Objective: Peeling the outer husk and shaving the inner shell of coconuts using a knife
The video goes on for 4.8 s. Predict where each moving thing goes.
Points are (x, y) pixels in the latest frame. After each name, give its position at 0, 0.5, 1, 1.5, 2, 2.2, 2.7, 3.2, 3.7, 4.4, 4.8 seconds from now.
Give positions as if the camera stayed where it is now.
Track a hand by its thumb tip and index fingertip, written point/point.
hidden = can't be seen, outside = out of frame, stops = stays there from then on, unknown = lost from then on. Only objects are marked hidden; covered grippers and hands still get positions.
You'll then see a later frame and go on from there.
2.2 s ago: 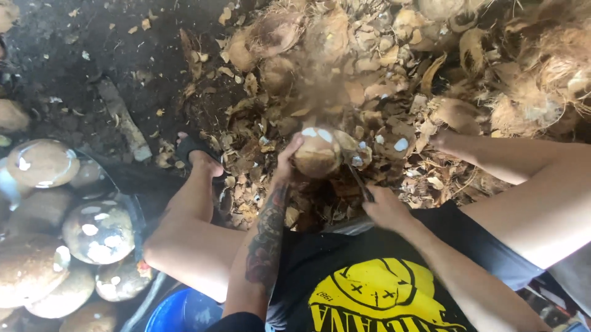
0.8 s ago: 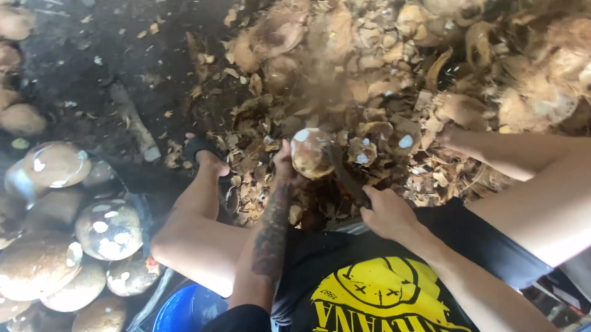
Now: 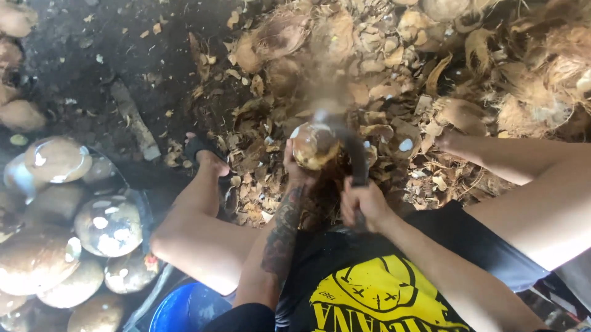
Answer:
partly shelled brown coconut: (314, 147) (312, 146) (312, 145) (309, 147) (299, 145) (294, 146) (169, 275) outside outside outside outside
curved machete knife: (356, 161) (356, 178) (348, 165) (347, 172) (363, 148) (351, 156) (264, 279) (218, 324) (239, 291) stops
left hand: (289, 137)/(311, 132) (281, 132)/(306, 128) (290, 135)/(304, 125) (284, 130)/(301, 125) (265, 127)/(294, 122) (266, 132)/(288, 131) (139, 310)/(139, 265) outside outside outside outside
right hand: (349, 206)/(355, 210) (356, 207)/(358, 195) (331, 202)/(341, 204) (356, 206)/(355, 193) (361, 200)/(361, 205) (355, 207)/(355, 211) outside (257, 331)/(268, 329) (264, 279)/(258, 275) (266, 273)/(262, 271) (265, 274)/(262, 271)

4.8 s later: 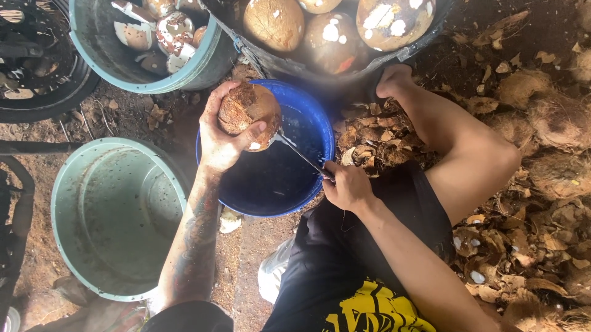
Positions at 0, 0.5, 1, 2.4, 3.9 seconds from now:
left hand: (265, 126)/(237, 83) (264, 126)/(237, 85) (269, 128)/(240, 85) (271, 130)/(240, 85) (277, 132)/(244, 82)

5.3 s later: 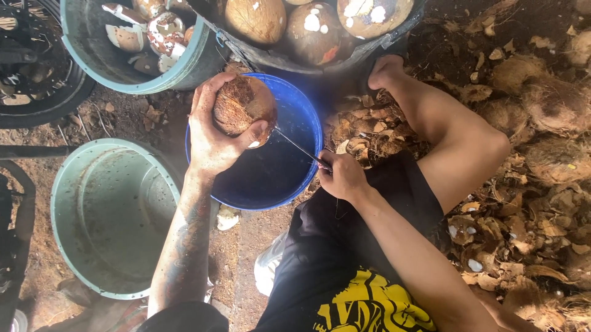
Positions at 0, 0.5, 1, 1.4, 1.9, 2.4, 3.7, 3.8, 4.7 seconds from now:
partly shelled brown coconut: (244, 111) (244, 111) (245, 112) (245, 112) (244, 112) (245, 112) (244, 113) (244, 113) (268, 38)
curved machete knife: (301, 149) (301, 150) (300, 150) (300, 150) (300, 150) (300, 150) (300, 149) (300, 149) (389, 125)
left hand: (267, 125)/(230, 75) (267, 125)/(231, 75) (267, 125)/(230, 75) (268, 124)/(232, 74) (267, 124)/(231, 75) (266, 123)/(231, 74) (265, 124)/(229, 76) (267, 124)/(229, 76) (247, 27)/outside
right hand: (320, 168)/(319, 167) (321, 169)/(319, 167) (321, 168)/(319, 166) (321, 168)/(319, 166) (321, 168)/(319, 166) (321, 169)/(319, 167) (320, 168)/(320, 167) (319, 168)/(319, 167) (358, 177)/(365, 180)

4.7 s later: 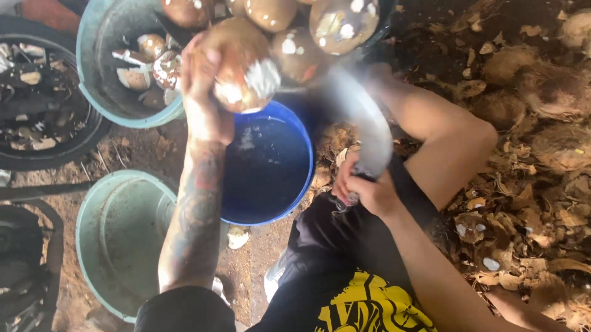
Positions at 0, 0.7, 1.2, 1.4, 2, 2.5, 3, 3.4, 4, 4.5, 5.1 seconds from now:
partly shelled brown coconut: (239, 66) (551, 150) (490, 168) (487, 174) (487, 176) (474, 187) (466, 180) (468, 178) (469, 180) (457, 174) (453, 177)
curved machete knife: (368, 129) (579, 256) (484, 213) (490, 233) (489, 251) (466, 234) (491, 300) (531, 254) (487, 227) outside outside
left hand: (217, 60)/(213, 32) (567, 109)/(569, 133) (507, 146)/(503, 162) (505, 146)/(498, 159) (508, 139)/(506, 156) (498, 160)/(494, 171) (487, 152)/(480, 171) (481, 163)/(477, 169) (485, 166)/(481, 171) (475, 149)/(466, 165) (470, 153)/(466, 166)
right hand: (345, 182)/(351, 184) (506, 260)/(518, 266) (461, 246)/(455, 247) (457, 257)/(456, 258) (461, 261)/(453, 264) (438, 254)/(433, 251) (457, 262)/(458, 258) (482, 261)/(483, 264) (447, 245)/(450, 253) (461, 275)/(459, 276) (490, 270)/(487, 274)

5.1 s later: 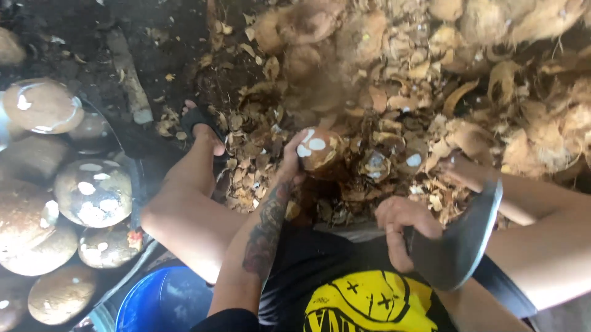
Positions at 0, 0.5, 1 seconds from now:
curved machete knife: (462, 240) (390, 156) (378, 184)
right hand: (386, 217)/(387, 223) (380, 200)/(380, 205) (370, 209)/(368, 213)

